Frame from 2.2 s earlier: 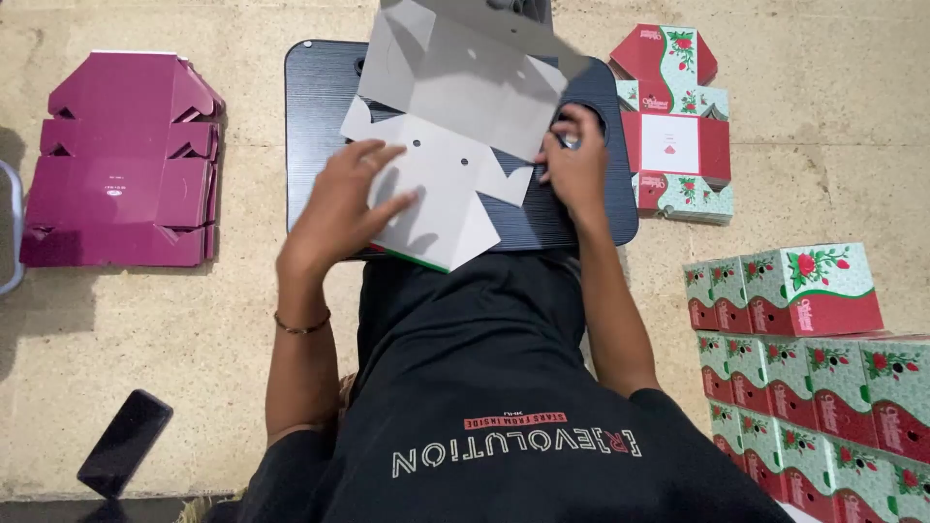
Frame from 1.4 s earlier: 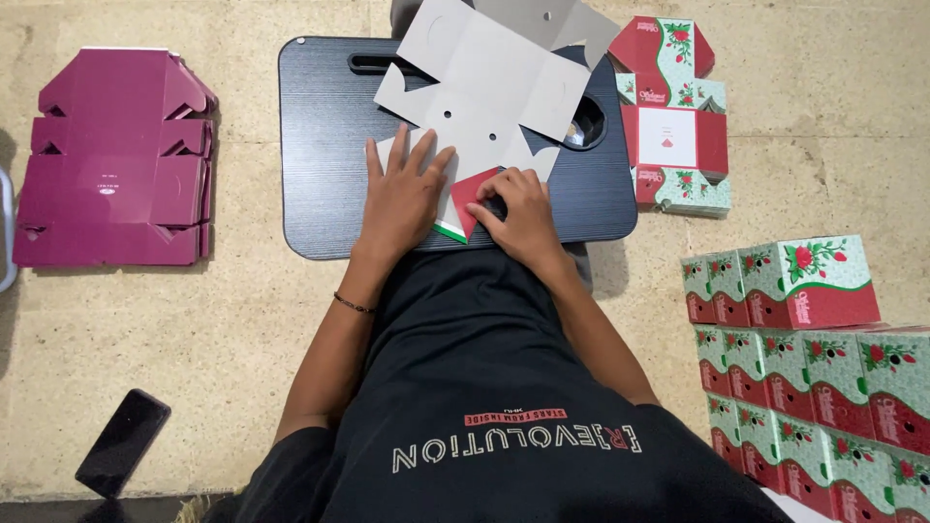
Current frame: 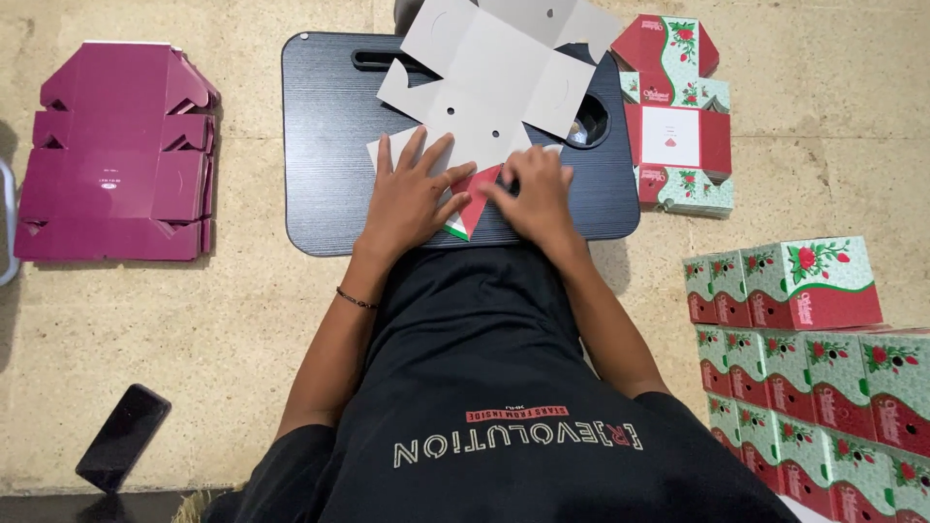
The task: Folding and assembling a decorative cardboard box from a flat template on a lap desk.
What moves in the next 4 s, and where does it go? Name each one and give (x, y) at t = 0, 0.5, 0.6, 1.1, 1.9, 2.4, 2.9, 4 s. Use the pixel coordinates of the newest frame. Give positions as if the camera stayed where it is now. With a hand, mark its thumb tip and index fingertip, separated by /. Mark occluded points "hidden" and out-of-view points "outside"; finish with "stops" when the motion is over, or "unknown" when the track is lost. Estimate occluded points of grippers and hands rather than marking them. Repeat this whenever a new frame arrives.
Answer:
red and green floral cardboard box template: (490, 90) (489, 89) (489, 89) (489, 89) (492, 92) (493, 91) (471, 106) (472, 117)
left hand: (469, 194)/(469, 171) (470, 192)/(471, 169) (470, 192)/(471, 169) (470, 192)/(471, 170) (466, 201)/(464, 170) (475, 202)/(471, 158) (460, 212)/(465, 142) (461, 194)/(467, 163)
right hand: (477, 189)/(510, 183) (488, 174)/(518, 174) (487, 174)/(516, 175) (480, 192)/(513, 181) (518, 160)/(560, 113) (491, 150)/(493, 126) (479, 174)/(495, 156) (465, 183)/(478, 158)

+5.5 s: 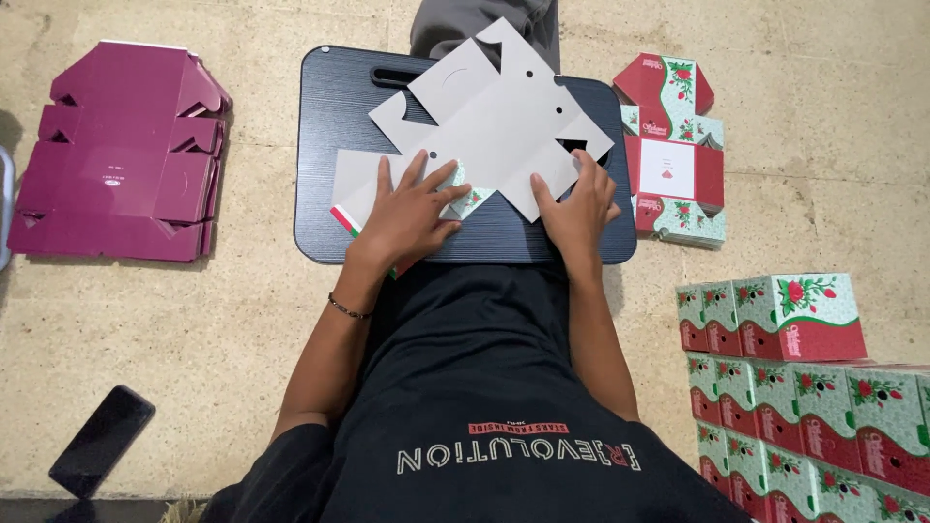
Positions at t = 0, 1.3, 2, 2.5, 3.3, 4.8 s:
red and green floral cardboard box template: (480, 145) (450, 150) stops
left hand: (457, 226)/(468, 192) (489, 229)/(486, 181) (485, 229)/(473, 176) (475, 209)/(471, 175) (484, 219)/(480, 175) (484, 218)/(481, 174)
right hand: (533, 177)/(574, 155) (503, 172)/(516, 145) (499, 171)/(522, 146) (488, 175)/(501, 153) (518, 167)/(534, 145) (553, 172)/(592, 149)

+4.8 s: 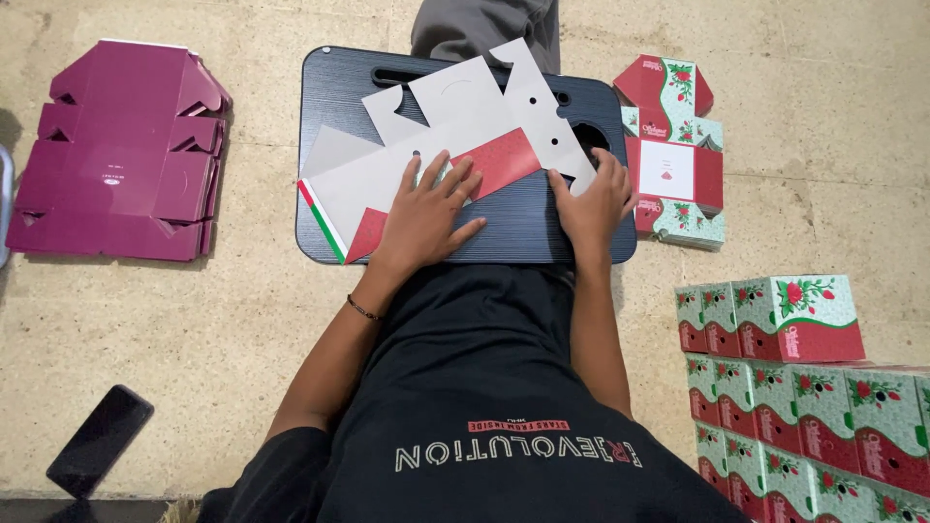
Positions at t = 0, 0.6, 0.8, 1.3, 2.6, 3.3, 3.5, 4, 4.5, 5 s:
red and green floral cardboard box template: (450, 150) (442, 148) (431, 153) (410, 159) (395, 167) stops
left hand: (485, 219)/(482, 176) (458, 203)/(463, 179) (440, 211)/(446, 193) (447, 197)/(440, 198) (491, 229)/(500, 196) (494, 229)/(499, 193) (495, 231)/(502, 196) stops
right hand: (554, 173)/(593, 151) (579, 173)/(586, 165) (556, 194)/(561, 170) (551, 177)/(551, 186) (504, 205)/(536, 169) (519, 202)/(547, 172) (502, 202)/(533, 168) (527, 197)/(535, 171) (529, 197)/(530, 170) (511, 201)/(523, 175)

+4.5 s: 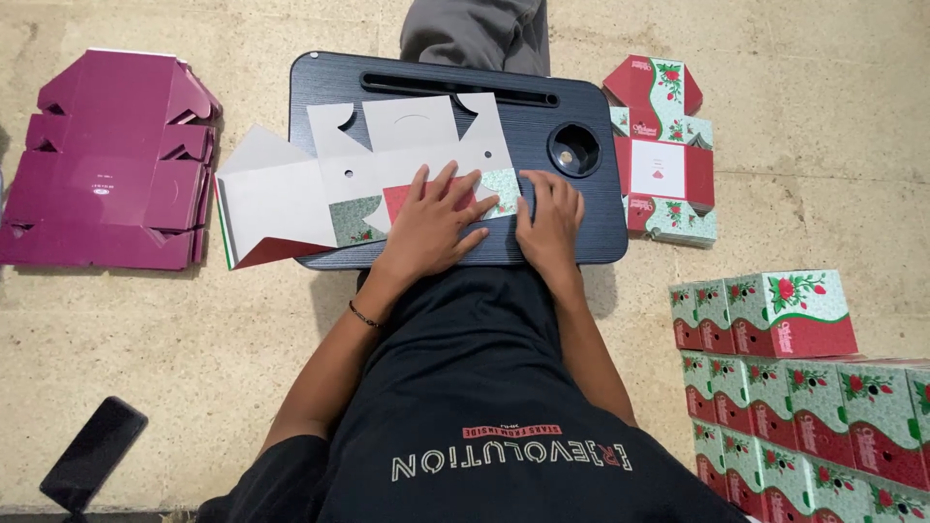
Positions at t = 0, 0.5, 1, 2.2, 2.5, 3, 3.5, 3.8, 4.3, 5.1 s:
red and green floral cardboard box template: (385, 171) (386, 170) (385, 171) (385, 170) (385, 170) (388, 167) (394, 163) (409, 159) (417, 149) (449, 147)
left hand: (489, 231)/(495, 202) (488, 231)/(496, 202) (488, 231)/(496, 202) (488, 231)/(495, 203) (488, 230)/(496, 202) (487, 236)/(487, 231) (491, 223)/(506, 208) (481, 225)/(502, 224) (466, 214)/(481, 227) (494, 239)/(506, 244)
right hand: (521, 199)/(521, 172) (503, 203)/(514, 177) (495, 210)/(506, 175) (504, 203)/(517, 174) (511, 197)/(517, 179) (510, 210)/(530, 188) (528, 209)/(526, 221) (561, 182)/(577, 180) (550, 197)/(553, 196) (552, 195)/(572, 170)

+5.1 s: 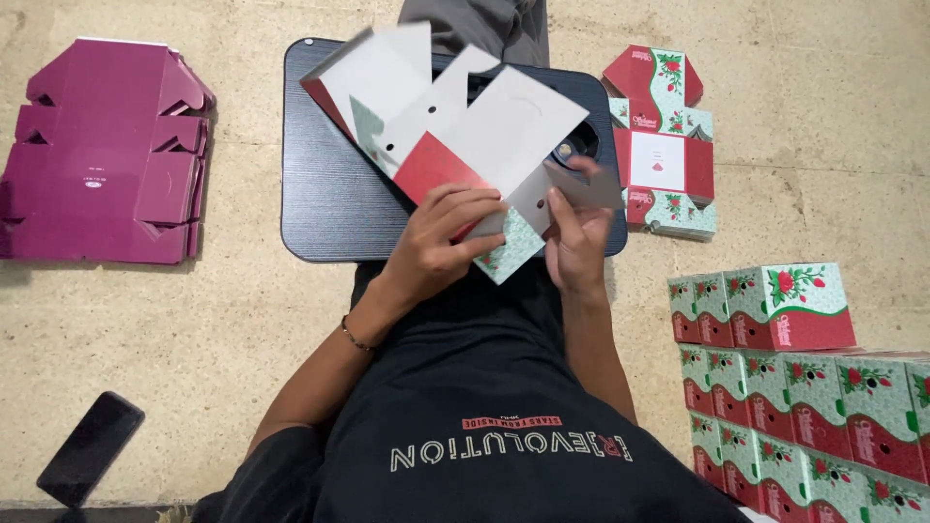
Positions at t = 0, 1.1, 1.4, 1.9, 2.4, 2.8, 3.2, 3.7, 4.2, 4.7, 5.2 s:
red and green floral cardboard box template: (448, 139) (467, 117) (467, 115) (468, 116) (468, 116) (468, 116) (468, 116) (469, 116) (469, 116) (472, 116) (477, 128)
left hand: (494, 234)/(506, 239) (460, 204)/(460, 162) (465, 207)/(458, 164) (462, 206)/(458, 166) (467, 208)/(459, 167) (465, 207)/(461, 168) (466, 208)/(462, 169) (466, 209)/(462, 170) (466, 208)/(462, 169) (475, 229)/(463, 171) (454, 241)/(451, 176)
right hand: (552, 189)/(573, 164) (497, 226)/(477, 208) (468, 229)/(468, 219) (461, 240)/(476, 187) (471, 213)/(480, 162) (468, 211)/(479, 157) (469, 213)/(479, 152) (463, 233)/(478, 153) (462, 247)/(474, 155) (507, 169)/(546, 134) (494, 190)/(514, 141)

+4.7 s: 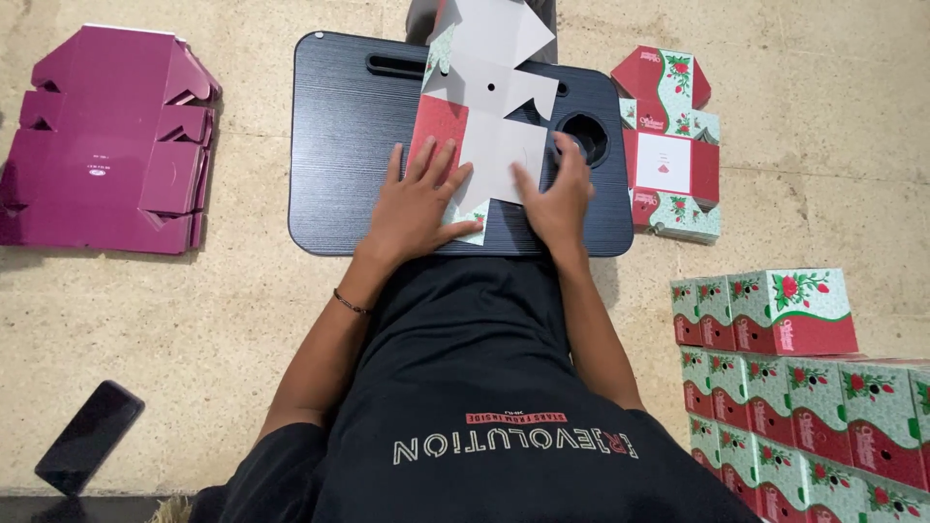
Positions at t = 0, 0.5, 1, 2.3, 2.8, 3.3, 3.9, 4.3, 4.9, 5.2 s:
red and green floral cardboard box template: (481, 112) (485, 124) (481, 125) (480, 124) (479, 124) (479, 124) (479, 123) (478, 123) (470, 152) (467, 160)
left hand: (480, 226)/(470, 167) (460, 237)/(458, 172) (454, 199)/(461, 189) (484, 237)/(472, 181) (484, 237)/(473, 181) (481, 240)/(471, 178) (482, 238)/(473, 181) (481, 243)/(473, 181) (438, 244)/(447, 218) (444, 240)/(439, 211)
right hand: (514, 166)/(554, 131) (500, 187)/(522, 138) (486, 184)/(500, 155) (474, 200)/(503, 154) (478, 185)/(509, 132) (499, 142)/(560, 85) (480, 170)/(536, 95) (468, 196)/(518, 119) (533, 193)/(554, 163) (518, 211)/(536, 163)

